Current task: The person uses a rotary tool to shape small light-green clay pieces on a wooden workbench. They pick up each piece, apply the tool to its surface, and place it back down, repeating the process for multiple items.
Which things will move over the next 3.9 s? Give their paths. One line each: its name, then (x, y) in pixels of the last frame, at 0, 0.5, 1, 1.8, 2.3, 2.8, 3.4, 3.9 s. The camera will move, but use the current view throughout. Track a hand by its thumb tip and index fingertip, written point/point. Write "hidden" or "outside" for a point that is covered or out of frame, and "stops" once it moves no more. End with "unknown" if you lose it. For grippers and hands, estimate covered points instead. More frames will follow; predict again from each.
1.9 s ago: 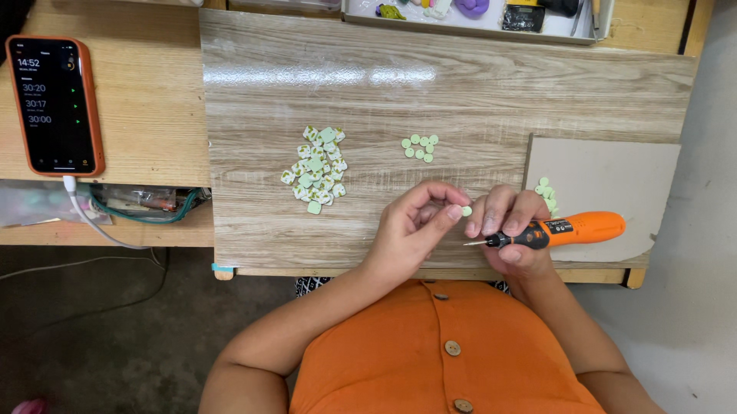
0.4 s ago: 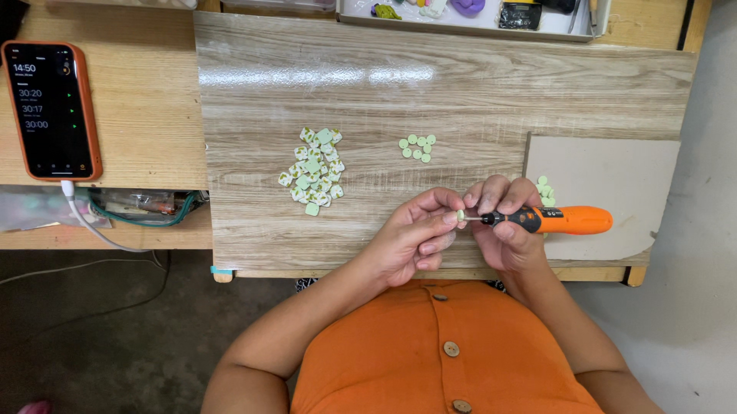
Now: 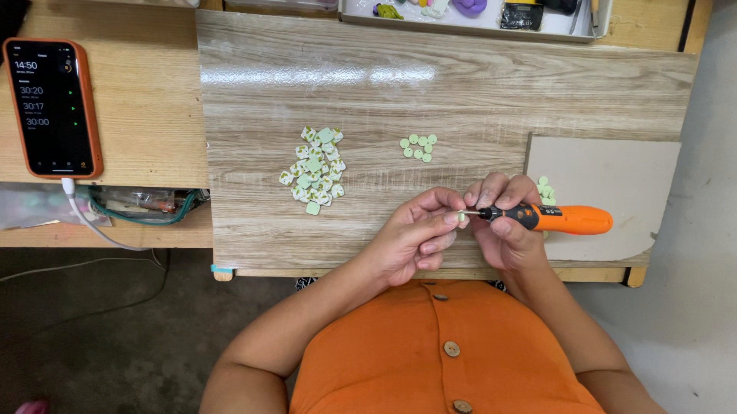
orange rotary tool: (549, 219) (552, 219) (586, 227) (658, 259) (639, 229) (547, 207) (528, 183) (543, 203)
light-green clay disc: (462, 216) (463, 216) (487, 215) hidden hidden hidden hidden hidden
light-green clay disc: (404, 143) (404, 143) (404, 143) (404, 143) (404, 143) (404, 143) (424, 167) (442, 189)
left hand: (455, 218)/(460, 204) (454, 218)/(460, 204) (480, 216)/(485, 202) (548, 213)/(551, 209) (490, 190)/(491, 183) (395, 156)/(405, 138) (399, 156)/(403, 149) (436, 192)/(441, 178)
right hand: (494, 225)/(506, 206) (494, 227)/(508, 209) (533, 226)/(543, 207) (594, 219)/(620, 224) (605, 209)/(576, 202) (481, 203)/(513, 186) (479, 190)/(489, 160) (485, 219)/(503, 188)

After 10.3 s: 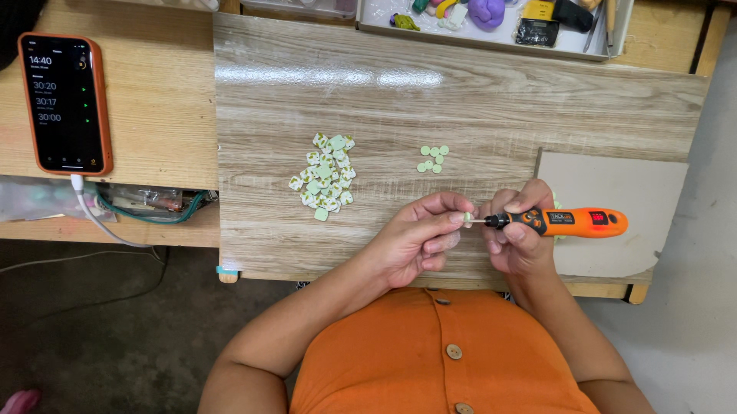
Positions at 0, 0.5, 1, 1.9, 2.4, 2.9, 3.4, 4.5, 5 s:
orange rotary tool: (560, 222) (561, 221) (570, 233) (556, 223) stops
right hand: (508, 228)/(519, 209) (513, 221)/(523, 204) (530, 262)/(534, 233) (507, 235)/(515, 216) (507, 233)/(514, 214) (506, 230)/(513, 211) (509, 225)/(516, 208) stops

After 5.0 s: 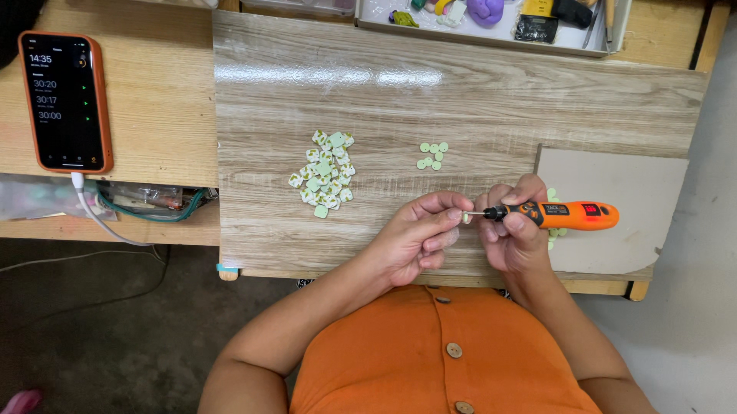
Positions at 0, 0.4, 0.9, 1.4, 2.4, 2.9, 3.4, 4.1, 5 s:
orange rotary tool: (554, 214) (554, 216) (552, 218) (554, 219) (557, 211) (663, 243) (673, 245) (604, 202) (551, 187)
light-green clay disc: (465, 217) (464, 215) (463, 215) (466, 219) (468, 217) (544, 206) (563, 202) hidden hidden
light-green clay disc: (420, 164) (420, 164) (420, 164) (420, 164) (420, 164) (420, 164) (420, 164) hidden (441, 181)
left hand: (458, 216)/(467, 205) (456, 215)/(466, 204) (455, 215)/(464, 204) (459, 215)/(473, 204) (461, 213)/(468, 188) (533, 213)/(541, 196) (554, 207)/(560, 198) (450, 187)/(446, 175) (438, 189)/(438, 171)
right hand: (508, 220)/(515, 204) (507, 222)/(515, 205) (504, 226)/(512, 208) (510, 229)/(515, 211) (513, 214)/(520, 201) (626, 218)/(630, 212) (633, 220)/(635, 216) (554, 183)/(560, 176) (503, 189)/(509, 171)

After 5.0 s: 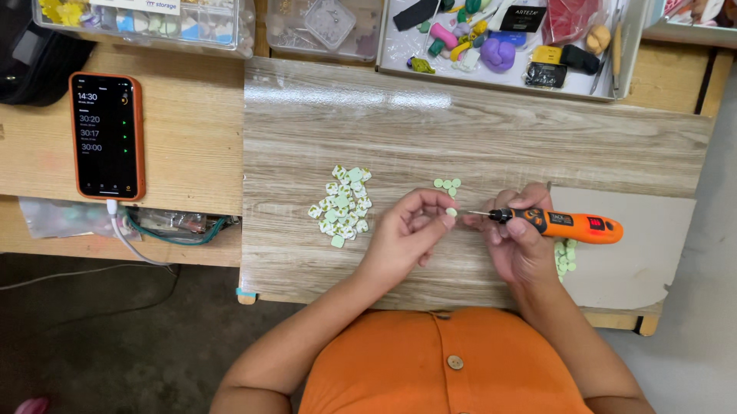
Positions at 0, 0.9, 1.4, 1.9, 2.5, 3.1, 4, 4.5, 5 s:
orange rotary tool: (558, 223) (555, 244) (557, 242) (554, 246) (558, 243) (557, 246) (562, 247) stops
light-green clay disc: (451, 213) (464, 240) (466, 244) (465, 240) (468, 245) stops
left hand: (449, 220)/(449, 203) (456, 242)/(463, 229) (459, 246)/(464, 234) (455, 243)/(463, 232) (458, 245)/(467, 234) (458, 242)/(466, 232) (465, 246)/(472, 239) (461, 243)/(469, 234) (463, 246)/(467, 233)
right hand: (511, 223)/(517, 205) (500, 252)/(509, 236) (507, 245)/(512, 231) (498, 252)/(509, 236) (508, 243)/(515, 231) (506, 247)/(514, 234) (530, 270)/(528, 246) (521, 256)/(524, 239) (509, 257)/(517, 242)

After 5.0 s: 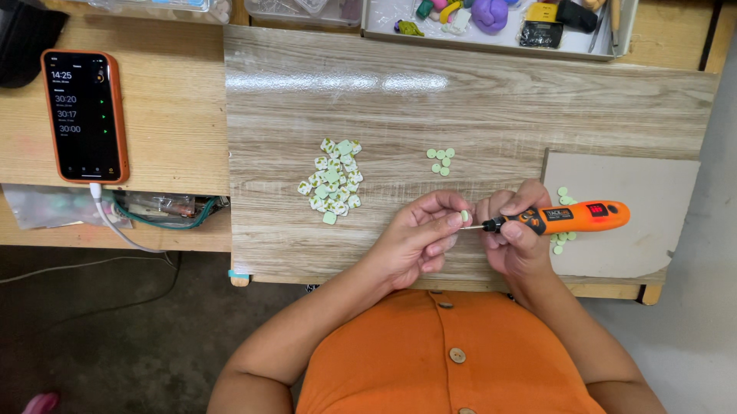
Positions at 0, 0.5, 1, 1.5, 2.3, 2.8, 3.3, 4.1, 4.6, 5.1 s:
orange rotary tool: (558, 219) (556, 215) (553, 216) (552, 213) (552, 211) (582, 213) (630, 235) (701, 260) (665, 219) (562, 170)
light-green clay disc: (465, 216) (464, 220) (464, 220) (465, 224) (469, 226) (471, 206) (517, 214) hidden hidden hidden
left hand: (458, 218)/(462, 206) (456, 223)/(462, 210) (455, 222)/(461, 209) (455, 223)/(461, 211) (461, 222)/(448, 204) (465, 203)/(483, 191) (507, 213)/(520, 204) (560, 214)/(561, 212) (518, 195)/(521, 187) (430, 167)/(438, 163)
right hand: (505, 227)/(513, 212) (506, 221)/(513, 209) (502, 226)/(509, 213) (505, 217)/(509, 205) (505, 218)/(510, 207) (553, 224)/(546, 210) (600, 245)/(593, 228) (654, 244)/(654, 236) (611, 204)/(612, 197) (508, 165)/(510, 159)

